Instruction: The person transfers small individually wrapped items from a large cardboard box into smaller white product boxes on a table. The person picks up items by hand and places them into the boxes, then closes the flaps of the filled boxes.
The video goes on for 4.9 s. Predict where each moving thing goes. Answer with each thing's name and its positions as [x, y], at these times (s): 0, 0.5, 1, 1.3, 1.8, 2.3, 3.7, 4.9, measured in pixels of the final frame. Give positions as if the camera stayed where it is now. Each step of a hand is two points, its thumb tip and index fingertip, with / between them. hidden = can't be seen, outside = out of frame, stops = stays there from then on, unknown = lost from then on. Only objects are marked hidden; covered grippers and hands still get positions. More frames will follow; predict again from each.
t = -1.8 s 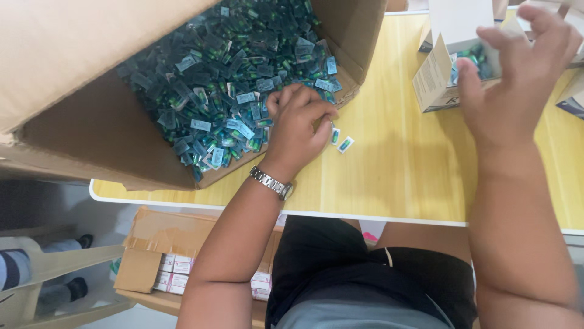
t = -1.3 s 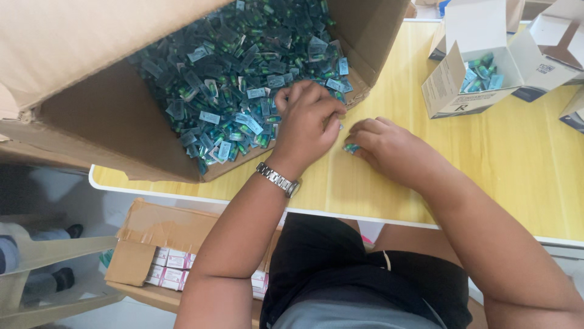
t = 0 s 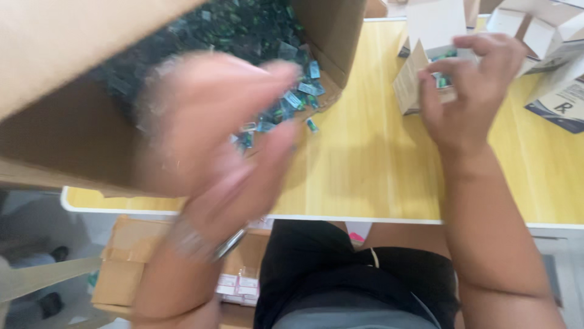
blue capsule blister packet: hidden hidden hidden hidden [311, 113] [357, 92] hidden hidden
left hand: [296, 125]/[298, 101] [227, 131]/[210, 107] [155, 132]/[124, 111] [155, 133]/[127, 114] [169, 135]/[141, 125] [308, 124]/[299, 111] [314, 123]/[310, 116] [329, 110]/[333, 103]
right hand: [423, 81]/[432, 78] [373, 105]/[377, 103] [324, 118]/[321, 108] [307, 105]/[286, 70] [321, 121]/[313, 108] [357, 102]/[348, 89] [384, 73]/[379, 66] [342, 112]/[338, 98]

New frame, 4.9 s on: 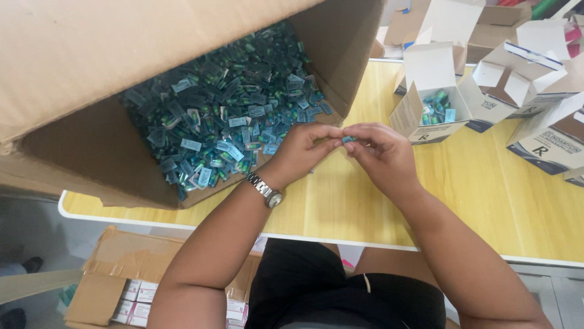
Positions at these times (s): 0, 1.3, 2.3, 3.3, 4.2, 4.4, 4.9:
small bunch of capsule packets: hidden hidden hidden hidden [343, 138] [341, 135] [375, 121]
left hand: [341, 141]/[345, 134] [289, 113]/[289, 101] [288, 131]/[294, 121] [294, 137]/[300, 126] [343, 138]/[340, 132] [337, 137]/[338, 123] [369, 123]/[376, 109]
right hand: [353, 144]/[350, 131] [363, 140]/[358, 133] [355, 149]/[351, 138] [352, 154]/[347, 142] [335, 152]/[346, 130] [342, 148]/[349, 133] [374, 134]/[386, 125]

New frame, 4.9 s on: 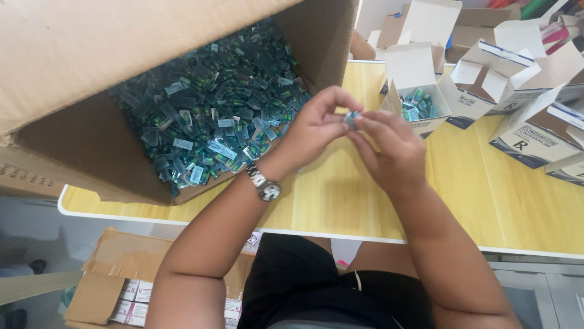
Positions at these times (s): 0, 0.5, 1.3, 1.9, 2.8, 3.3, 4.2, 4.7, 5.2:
white Rx medicine box: [416, 108] [416, 108] [416, 122] [405, 120] stops
left hand: [348, 122]/[354, 108] [415, 129]/[380, 72] [395, 144]/[391, 92] [387, 134]/[386, 98] [386, 133]/[393, 81] [393, 145]/[414, 104] [390, 130]/[414, 114] [385, 130]/[412, 114] [389, 129]/[409, 108]
right hand: [352, 132]/[361, 122] [437, 105]/[453, 90] [507, 88]/[459, 89] [435, 104]/[441, 81] [406, 120]/[409, 112] [417, 117]/[408, 115] [428, 126]/[427, 120] [427, 127]/[424, 122] [424, 127]/[424, 123]

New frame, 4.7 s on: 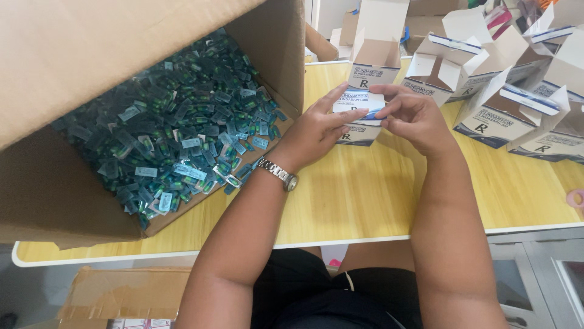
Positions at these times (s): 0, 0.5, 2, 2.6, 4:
white Rx medicine box: hidden hidden outside outside [361, 118]
left hand: [346, 132]/[367, 113] [349, 130]/[364, 107] [362, 136]/[362, 134] [362, 135]/[361, 134] [346, 141]/[340, 98]

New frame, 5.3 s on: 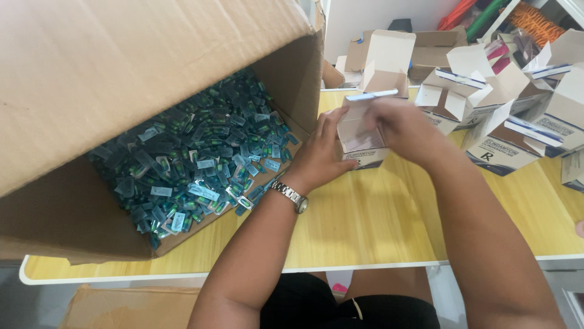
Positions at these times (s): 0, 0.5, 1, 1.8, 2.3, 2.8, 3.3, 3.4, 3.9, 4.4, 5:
white Rx medicine box: [365, 142] [367, 143] [338, 161] stops
blue capsule blister packet: hidden hidden [388, 178] [295, 192] [295, 188] [303, 189] [300, 184] [299, 187] [303, 179] [302, 183] [304, 162]
left hand: [357, 166]/[347, 108] [356, 168]/[344, 106] [318, 135]/[298, 102] [278, 155]/[264, 126] [278, 165]/[277, 156] [277, 167]/[277, 159] [275, 162]/[273, 153] [275, 161]/[272, 153] [275, 160]/[274, 154] [270, 140]/[271, 136] [246, 118]/[265, 121]
right hand: [384, 126]/[377, 125] [397, 142]/[399, 137] [395, 186]/[398, 184] [304, 191]/[309, 190] [299, 198]/[298, 174] [298, 203]/[301, 187] [301, 194]/[299, 179] [301, 193]/[300, 181] [307, 188]/[295, 175] [302, 190]/[298, 182] [293, 170]/[292, 166]

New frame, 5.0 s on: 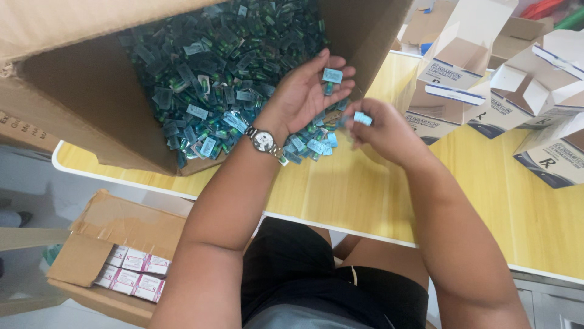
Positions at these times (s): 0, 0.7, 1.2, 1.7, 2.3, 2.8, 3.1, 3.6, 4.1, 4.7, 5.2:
white Rx medicine box: [438, 113] [438, 113] [424, 106] [414, 106] [412, 126] [422, 117] stops
blue capsule blister packet: [362, 119] [379, 121] hidden hidden hidden hidden hidden hidden hidden hidden hidden
handful of capsule packets: hidden hidden hidden hidden hidden [331, 101] [329, 91] [325, 82] [339, 95] stops
left hand: [318, 52]/[336, 62] [360, 91]/[369, 66] [380, 133]/[391, 121] [357, 106]/[358, 101] [335, 121]/[338, 88] [329, 116]/[340, 95] [322, 99]/[336, 76] [322, 69]/[327, 55] [333, 72]/[353, 73] [336, 73]/[355, 78] [335, 71]/[356, 79]
right hand: [349, 123]/[348, 120] [370, 118]/[360, 124] [445, 92]/[441, 91] [415, 101]/[423, 81] [417, 111]/[428, 95] [426, 89]/[433, 78] [389, 96]/[391, 97] [331, 123]/[353, 95] [338, 122]/[350, 92] [343, 121]/[351, 94] [352, 115]/[351, 102]

